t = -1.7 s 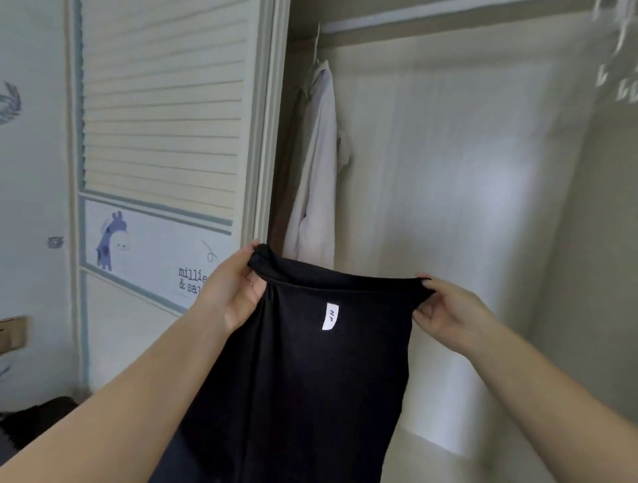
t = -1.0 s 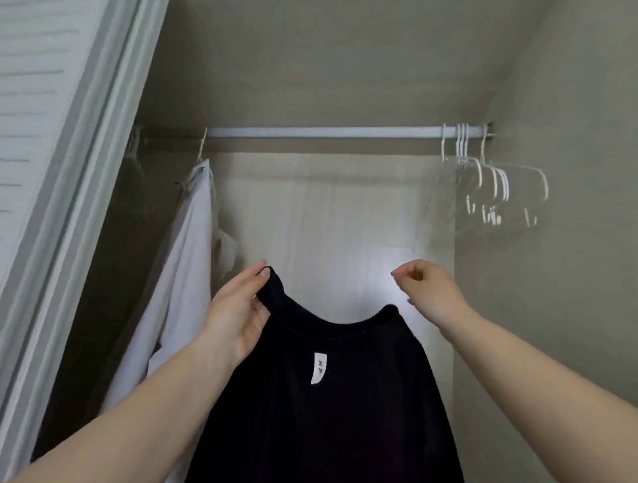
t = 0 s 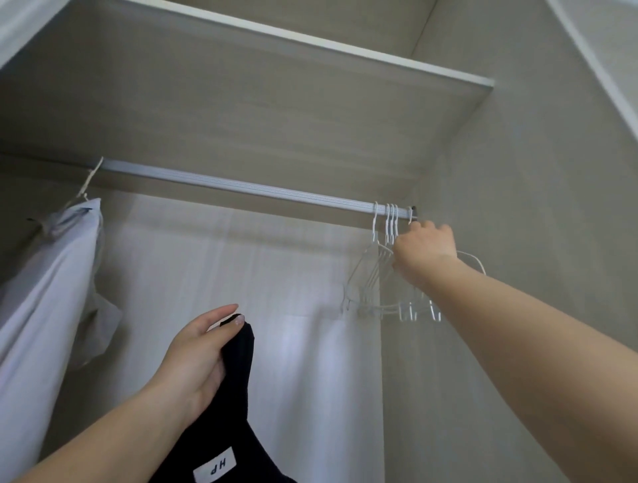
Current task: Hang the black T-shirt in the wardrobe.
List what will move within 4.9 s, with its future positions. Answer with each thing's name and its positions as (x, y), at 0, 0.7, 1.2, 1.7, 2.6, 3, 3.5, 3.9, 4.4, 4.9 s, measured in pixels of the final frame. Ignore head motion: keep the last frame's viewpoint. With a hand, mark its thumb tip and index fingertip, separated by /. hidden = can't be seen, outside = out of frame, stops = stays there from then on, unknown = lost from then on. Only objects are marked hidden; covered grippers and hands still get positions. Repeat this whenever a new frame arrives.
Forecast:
black T-shirt with white tag: (221, 438) (211, 410) outside outside outside outside outside outside outside outside
white wire hanger: (374, 274) (338, 244) (283, 310) (240, 377) (179, 450) (191, 468) outside outside outside outside
left hand: (243, 321)/(242, 306) (228, 342)/(227, 331) (169, 363)/(175, 346) (102, 423)/(117, 396) (171, 388)/(174, 408) (176, 412)/(184, 414) (144, 427)/(138, 442) (94, 482)/outside outside outside
right hand: (397, 251)/(401, 240) (405, 221)/(400, 213) (364, 267)/(375, 269) (334, 330)/(348, 336) (270, 417)/(269, 382) outside outside outside outside outside

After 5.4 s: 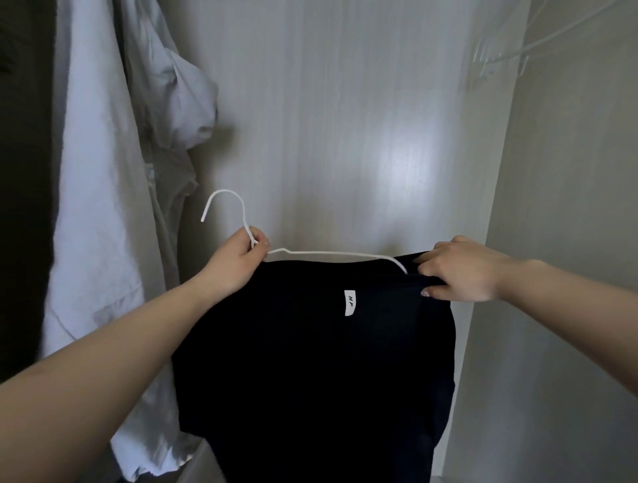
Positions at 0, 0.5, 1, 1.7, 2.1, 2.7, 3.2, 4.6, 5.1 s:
black T-shirt with white tag: (319, 373) (309, 398) (345, 389) (362, 384) (334, 379) (336, 327) (272, 217) (142, 113) (131, 110)
white wire hanger: (274, 254) (319, 265) (353, 231) (371, 229) (356, 222) (318, 167) (265, 48) outside outside
left hand: (265, 239)/(265, 249) (325, 251)/(318, 256) (289, 243)/(276, 256) (290, 271)/(299, 258) (291, 236)/(286, 245) (298, 161)/(295, 153) (268, 81)/(269, 65) outside outside
right hand: (416, 290)/(424, 281) (378, 292)/(372, 285) (426, 260)/(416, 256) (446, 240)/(433, 235) (432, 248)/(420, 241) (348, 201)/(333, 186) (238, 65)/(236, 62) outside outside

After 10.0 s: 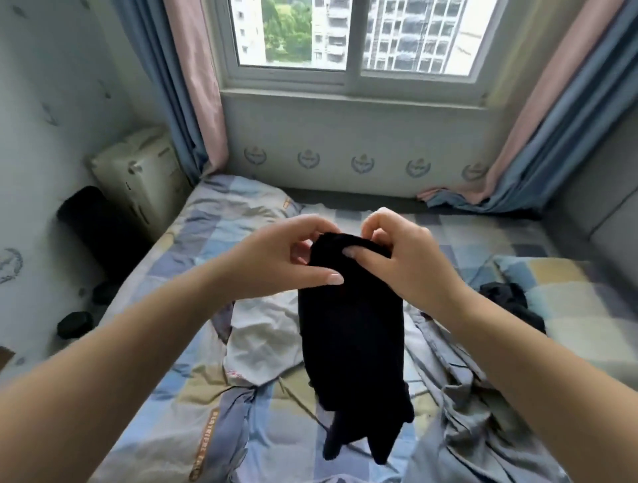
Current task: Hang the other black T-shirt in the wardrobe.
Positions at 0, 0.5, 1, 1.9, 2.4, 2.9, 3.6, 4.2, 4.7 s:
black T-shirt with printed label: (354, 344) (392, 400) hidden hidden hidden hidden hidden hidden hidden
left hand: (344, 275)/(349, 246) (449, 310)/(430, 307) unknown
right hand: (343, 250)/(365, 247) (455, 291)/(468, 294) unknown

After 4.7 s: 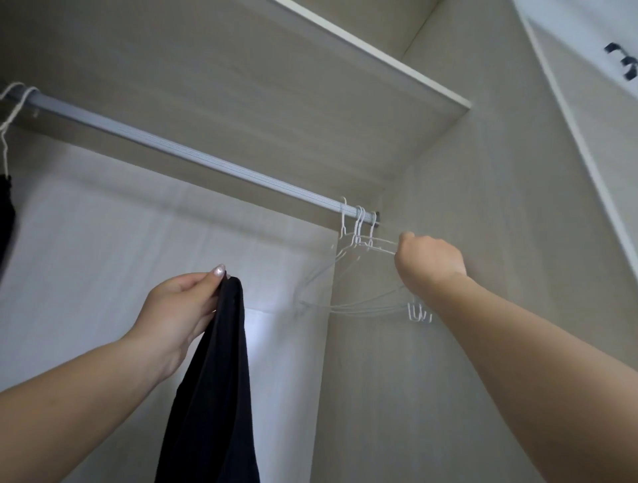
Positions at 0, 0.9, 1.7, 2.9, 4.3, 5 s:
black T-shirt with printed label: (211, 403) outside outside outside outside outside
white wire hanger: (349, 271) (218, 284) (180, 298) (126, 383) (88, 422) (107, 401)
left hand: (222, 267)/(231, 278) (7, 281)/(8, 300) (5, 304)/(1, 321) (93, 309)/(63, 333) (22, 423)/outside (15, 405)/outside
right hand: (417, 250)/(410, 247) (333, 276)/(325, 273) (300, 283)/(295, 278) outside outside (205, 448)/(186, 446)

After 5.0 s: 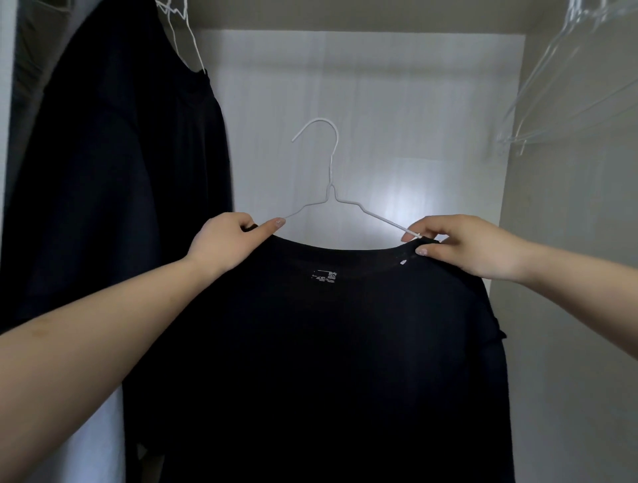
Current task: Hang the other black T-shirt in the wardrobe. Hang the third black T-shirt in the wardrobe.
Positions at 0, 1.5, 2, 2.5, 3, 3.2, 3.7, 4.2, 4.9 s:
black T-shirt with printed label: (334, 373) (199, 174) (195, 154) (185, 161) (194, 214) (194, 214) hidden hidden hidden
white wire hanger: (332, 217) outside outside outside outside outside hidden hidden hidden
left hand: (282, 216)/(243, 239) outside/(219, 9) (174, 8)/(198, 20) (178, 24)/(178, 34) (222, 96)/(207, 87) (190, 202)/(162, 174) unknown
right hand: (414, 248)/(400, 243) (189, 3)/(183, 13) outside/(164, 9) outside/(169, 40) (189, 87)/(174, 84) (121, 172)/(101, 168) unknown

